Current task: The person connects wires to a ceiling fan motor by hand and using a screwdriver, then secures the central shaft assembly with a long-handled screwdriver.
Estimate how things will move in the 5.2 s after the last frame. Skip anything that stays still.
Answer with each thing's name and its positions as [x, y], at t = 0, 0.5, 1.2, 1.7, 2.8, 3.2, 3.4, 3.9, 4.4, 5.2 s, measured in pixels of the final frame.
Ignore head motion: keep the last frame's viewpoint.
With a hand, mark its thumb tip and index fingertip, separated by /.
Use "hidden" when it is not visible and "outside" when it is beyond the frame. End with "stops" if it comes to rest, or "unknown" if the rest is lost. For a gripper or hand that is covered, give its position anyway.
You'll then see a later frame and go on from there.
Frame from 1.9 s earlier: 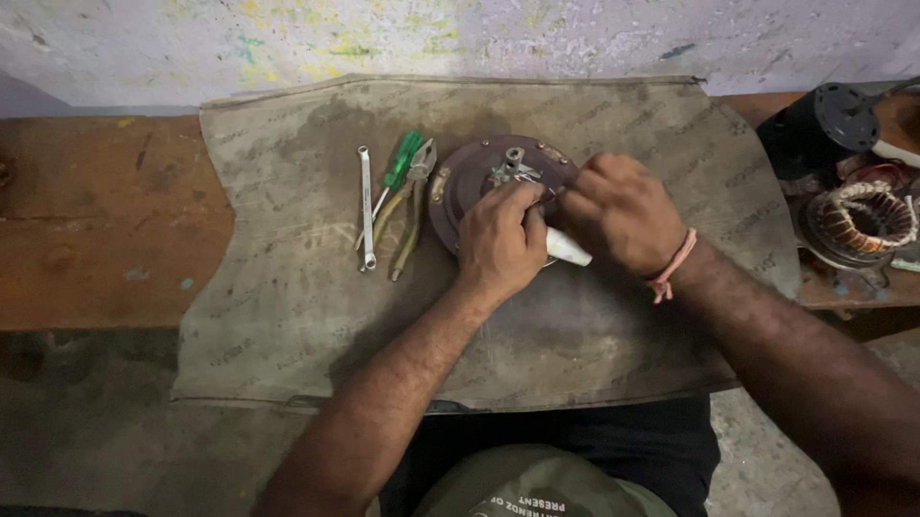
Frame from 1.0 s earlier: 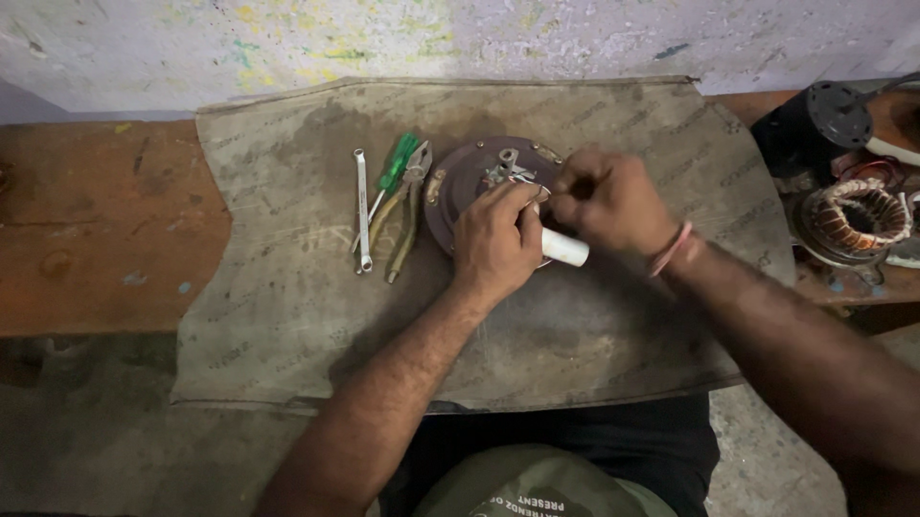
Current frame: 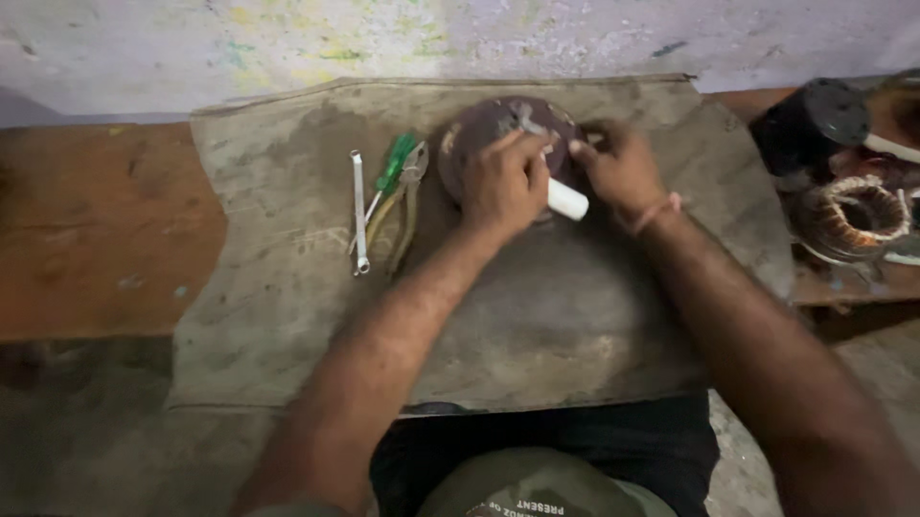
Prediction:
white cylindrical capacitor: [565, 200] [551, 193] [536, 200] [537, 200] [539, 203] stops
right hand: [575, 146]/[582, 129] [573, 124]/[567, 131] [574, 122]/[579, 126] [558, 154]/[579, 150] [575, 155]/[573, 151] [559, 156]/[569, 155] [558, 159]/[575, 154] [566, 155]/[571, 154] [556, 156]/[570, 153] [558, 156]/[565, 159]

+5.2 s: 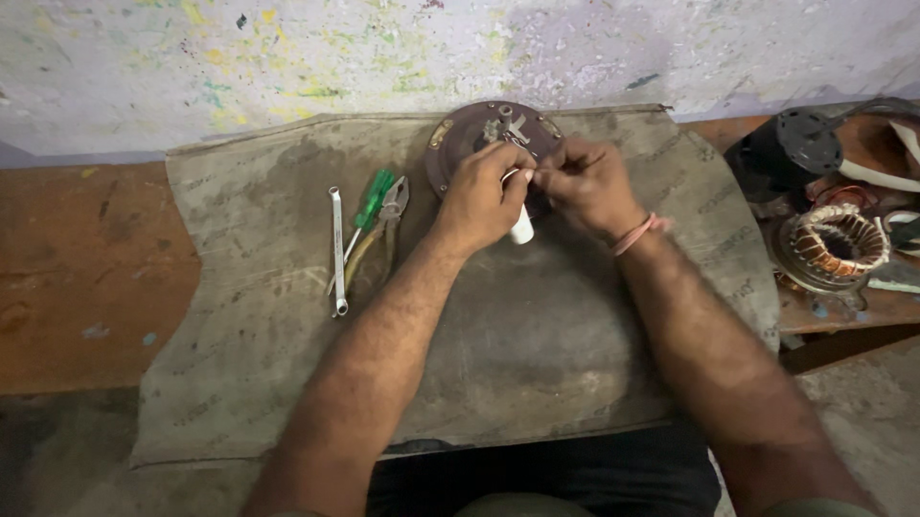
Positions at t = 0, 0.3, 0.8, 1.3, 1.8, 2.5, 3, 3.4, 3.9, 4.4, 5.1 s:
white cylindrical capacitor: [519, 224] [517, 227] [517, 225] [511, 217] [365, 107] [409, 166] stops
green-handled screwdriver: [361, 224] [361, 224] [361, 224] [361, 224] hidden hidden [348, 130] [589, 159] [588, 156] [578, 161] [570, 171]
left hand: [525, 172]/[527, 166] [519, 173]/[518, 169] [521, 175]/[519, 178] [510, 162]/[513, 159] [368, 107]/[363, 105] [393, 192]/[379, 181] [359, 123]/[327, 88] [592, 232]/[605, 224] [489, 137]/[473, 91] [522, 134]/[489, 97] [511, 147]/[490, 113]
right hand: [537, 172]/[544, 174] [534, 185]/[548, 181] [533, 173]/[538, 166] [544, 161]/[544, 148] [548, 157]/[567, 161] [581, 141]/[582, 151] [590, 136]/[584, 149] [637, 133]/[570, 155] [607, 120]/[584, 142] [595, 125]/[565, 154] [569, 193]/[549, 170]

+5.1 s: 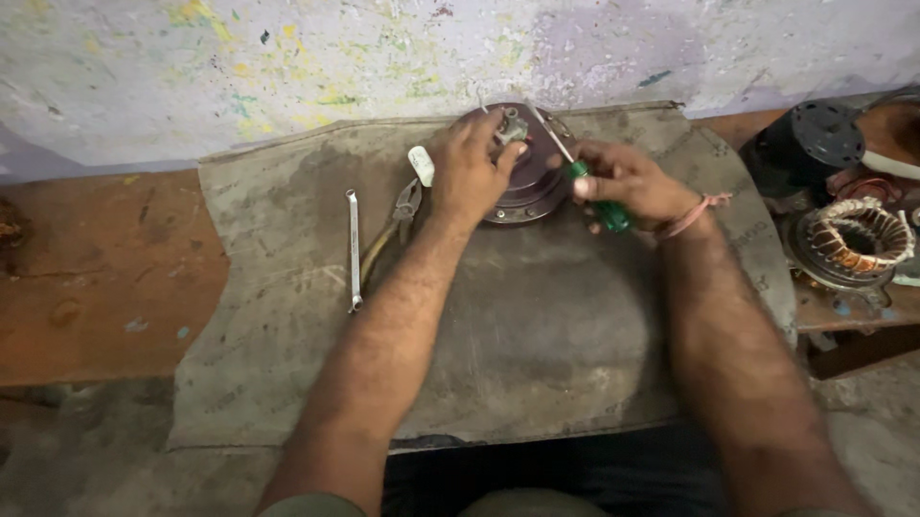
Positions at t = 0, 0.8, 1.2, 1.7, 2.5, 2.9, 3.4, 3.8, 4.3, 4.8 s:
green-handled screwdriver: [576, 168] [583, 184] stops
left hand: [521, 147]/[501, 116] [516, 147]/[503, 125] [524, 152]/[503, 127] [521, 150]/[502, 127] [523, 148]/[503, 127] [522, 149]/[502, 127] [520, 146]/[502, 128] [520, 147]/[504, 135] [516, 145]/[501, 128] [516, 147]/[498, 128]
right hand: [576, 189]/[557, 168] [601, 201]/[598, 177] [597, 201]/[592, 189] [593, 200]/[587, 186] [599, 196]/[599, 178] [596, 196]/[597, 174] [592, 186]/[598, 175] [591, 189]/[599, 191] [585, 191]/[602, 170] [589, 195]/[607, 179]

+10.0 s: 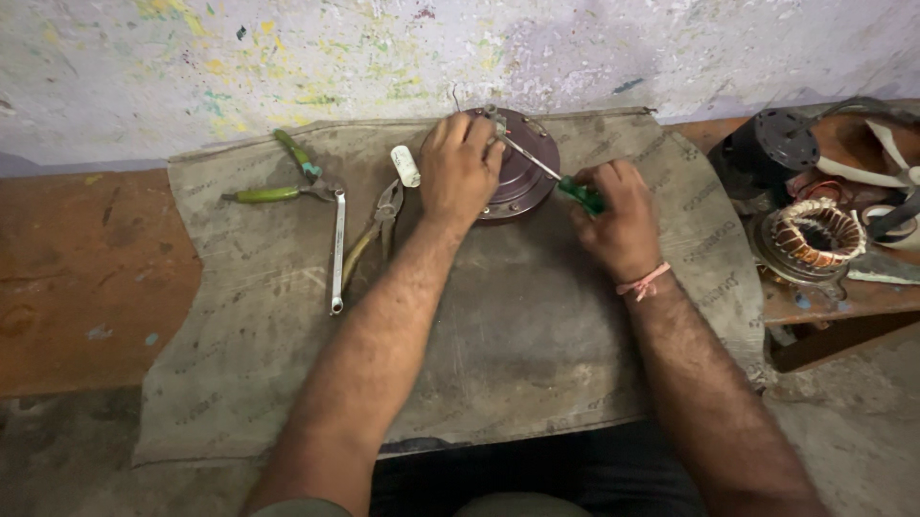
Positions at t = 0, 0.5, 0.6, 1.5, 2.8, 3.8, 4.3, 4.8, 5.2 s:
green-handled screwdriver: [563, 182] [590, 176] [613, 165] hidden hidden hidden hidden [590, 189] hidden
left hand: [501, 145]/[491, 130] [502, 147]/[506, 132] [503, 148]/[507, 131] [497, 143]/[480, 146] [501, 148]/[481, 154] [496, 154]/[484, 139] [505, 165]/[497, 156] [492, 149]/[491, 144] [491, 156]/[488, 142]
right hand: [571, 202]/[581, 184] [601, 198]/[611, 177] [616, 186]/[632, 160] [513, 148]/[507, 122] [508, 148]/[517, 132] [504, 160]/[520, 130] [512, 166]/[525, 159] [546, 132]/[550, 127] [512, 175]/[518, 164]

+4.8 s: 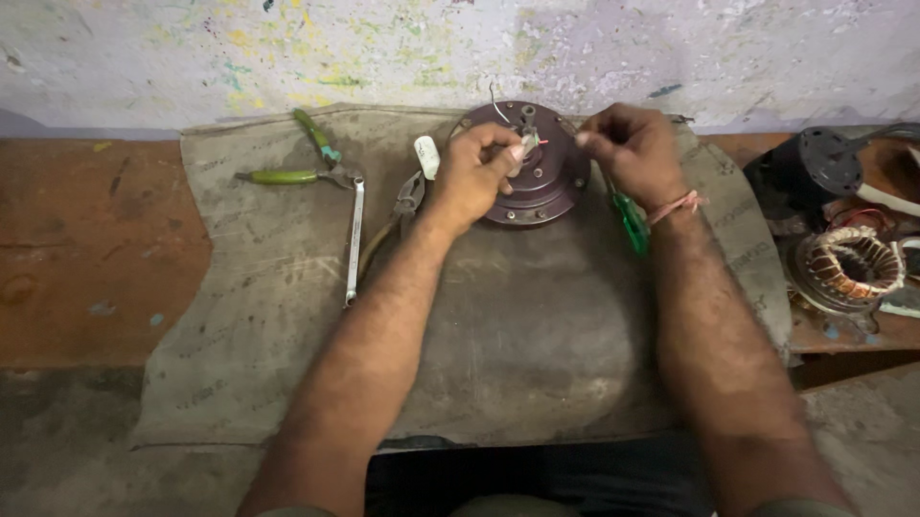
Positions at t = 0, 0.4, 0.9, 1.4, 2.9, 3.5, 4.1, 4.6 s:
small grey wire terminal block: [528, 144] [526, 147] hidden hidden [563, 127] [538, 143] [515, 158] [507, 164]
left hand: [521, 151]/[520, 146] [520, 158]/[518, 144] [538, 165]/[524, 159] [452, 131]/[441, 130] [520, 164]/[516, 163] [537, 176]/[526, 153] [508, 156]/[511, 133] [477, 145]/[475, 120]
right hand: [579, 137]/[583, 132] [540, 179]/[547, 168] [540, 167]/[552, 158] [541, 140]/[575, 114] [552, 137]/[561, 132] [572, 134]/[561, 140] [527, 182]/[527, 168] [550, 143]/[556, 153]

